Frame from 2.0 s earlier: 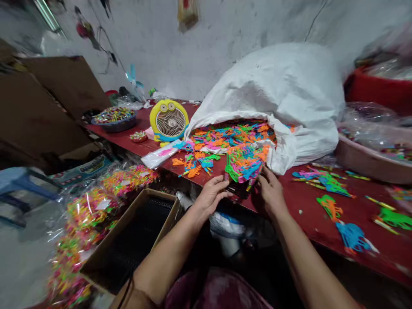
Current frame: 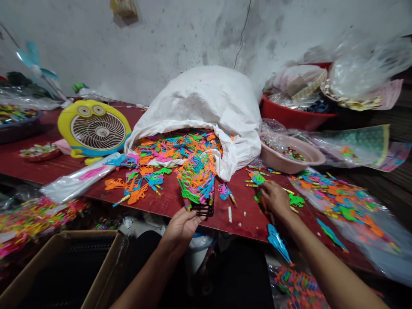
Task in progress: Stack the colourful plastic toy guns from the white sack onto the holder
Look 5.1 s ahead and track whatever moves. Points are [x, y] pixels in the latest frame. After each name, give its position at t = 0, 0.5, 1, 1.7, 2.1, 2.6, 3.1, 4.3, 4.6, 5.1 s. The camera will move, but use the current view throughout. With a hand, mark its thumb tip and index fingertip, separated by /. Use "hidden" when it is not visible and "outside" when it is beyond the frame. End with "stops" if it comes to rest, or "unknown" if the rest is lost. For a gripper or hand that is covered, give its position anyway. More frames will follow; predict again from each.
blue and green toy gun: [257, 177] [257, 177] [269, 186] [229, 213] [207, 206] [201, 200] [203, 197] hidden hidden hidden
blue and pink toy gun: [225, 192] [225, 192] [225, 192] [225, 192] [225, 192] [225, 192] [225, 192] [225, 192] [225, 192] [249, 188]
left hand: [198, 211]/[199, 205] [199, 208]/[199, 201] [195, 205]/[197, 200] [193, 209]/[193, 204] [191, 214]/[192, 206] [194, 211]/[195, 203] [197, 213]/[197, 203] [195, 205]/[195, 199] stops
right hand: [259, 188]/[256, 187] [258, 192]/[258, 192] [255, 193]/[258, 192] [214, 211]/[215, 208] [205, 216]/[210, 220] [203, 213]/[207, 215] [206, 207]/[208, 208] [228, 195]/[229, 197] [234, 196]/[236, 199] [240, 198]/[241, 196]

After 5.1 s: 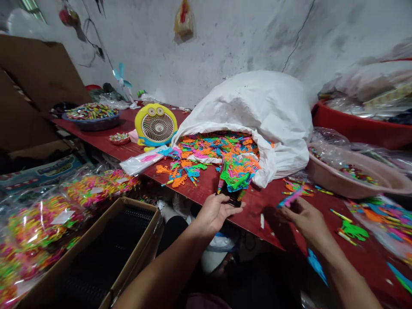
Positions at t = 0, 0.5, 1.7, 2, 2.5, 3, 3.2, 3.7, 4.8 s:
black holder with stacked toy guns: [237, 175] [237, 177] [242, 185] [250, 187] [251, 179] [251, 174] [250, 174] [248, 173] [260, 172]
blue and pink toy gun: [292, 197] [267, 204] [246, 211] [267, 217] [262, 218] [267, 218] [262, 220] [254, 215] hidden
left hand: [230, 199]/[233, 194] [232, 203]/[233, 195] [242, 214]/[241, 209] [241, 222]/[241, 224] [285, 195]/[297, 186] [286, 222]/[284, 206] [284, 218]/[278, 208] [276, 224]/[289, 204] [275, 212]/[277, 209]
right hand: [278, 207]/[279, 205] [249, 204]/[251, 202] [247, 215]/[250, 216] [263, 220]/[264, 222] [259, 212]/[256, 208] [257, 209]/[257, 202] [254, 207]/[255, 195] [252, 209]/[251, 195] [245, 207]/[251, 195]

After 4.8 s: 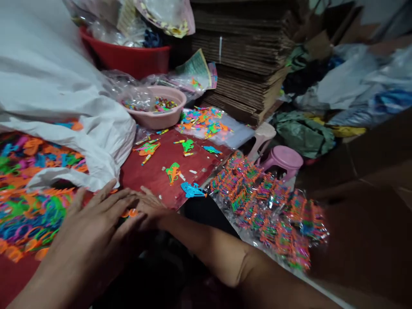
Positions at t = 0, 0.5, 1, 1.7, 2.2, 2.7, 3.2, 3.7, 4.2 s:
black holder with stacked toy guns: [42, 219] [98, 221] [177, 225] hidden hidden hidden hidden hidden hidden
right hand: [124, 227]/[117, 207] [154, 216]/[148, 195] [219, 235]/[210, 223] [222, 233]/[217, 217] [221, 232]/[215, 216] [235, 191]/[229, 186] [229, 167]/[231, 164] [240, 172]/[239, 169] [249, 177]/[249, 175]

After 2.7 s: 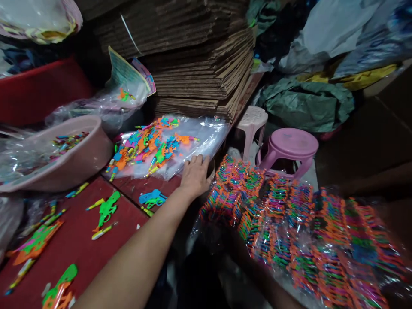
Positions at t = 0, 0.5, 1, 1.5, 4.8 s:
left hand: [210, 176]/[209, 157] [204, 170]/[209, 157] [204, 171]/[209, 156] stops
right hand: [224, 234]/[215, 225] [217, 184]/[219, 177] [232, 186]/[232, 181] [247, 190]/[247, 186] [230, 210]/[229, 202]

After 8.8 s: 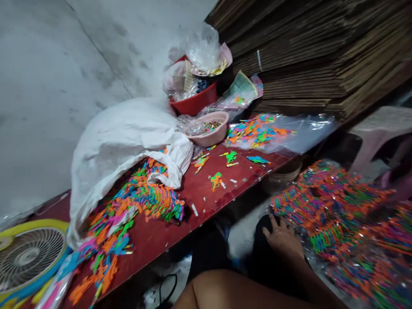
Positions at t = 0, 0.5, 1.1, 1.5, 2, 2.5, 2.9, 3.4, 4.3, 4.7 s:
black holder with stacked toy guns: [158, 201] [158, 201] [158, 201] [161, 203] [138, 205] [128, 200] [130, 203] [132, 208] [137, 205] [140, 203]
blue and pink toy gun: hidden hidden [179, 211] [183, 209] [151, 206] [136, 189] [140, 195] [171, 185] hidden hidden
green toy gun with blue trim: hidden hidden hidden hidden hidden hidden hidden hidden [145, 195] [151, 201]
right hand: [265, 227]/[270, 216] [262, 226]/[268, 216] [241, 228]/[238, 212] [184, 212]/[181, 213] [154, 215]/[157, 212] [143, 202]/[152, 203] [143, 211]/[152, 213] [171, 191]/[178, 193] [146, 209]/[156, 210] [152, 212]/[161, 212]

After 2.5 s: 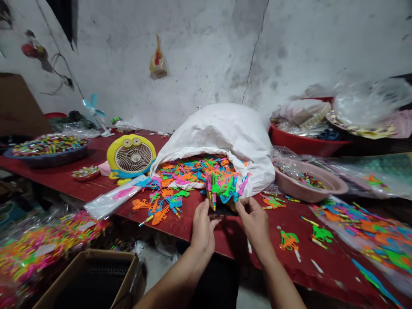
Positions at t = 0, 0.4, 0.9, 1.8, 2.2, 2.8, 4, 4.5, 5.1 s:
black holder with stacked toy guns: [223, 187] [221, 190] [219, 195] [223, 195] [224, 196] [219, 195] [220, 203] [223, 203] [225, 204]
blue and pink toy gun: [242, 188] [241, 196] [256, 206] hidden hidden hidden hidden hidden hidden
green toy gun with blue trim: hidden hidden hidden [235, 195] [236, 204] [241, 203] [260, 214] hidden hidden
left hand: [209, 199]/[210, 199] [205, 198]/[214, 203] [205, 200]/[226, 207] [207, 203]/[223, 204] [208, 206]/[226, 204] [205, 202]/[223, 204] [203, 213]/[224, 220] [206, 213]/[228, 220] [208, 214]/[230, 218]
right hand: [238, 202]/[240, 209] [232, 209]/[234, 216] [250, 210]/[252, 216] [231, 208]/[234, 215] [232, 214]/[238, 222] [233, 209]/[232, 214] [243, 221]/[247, 231] [244, 224]/[245, 219] [232, 225]/[237, 232]

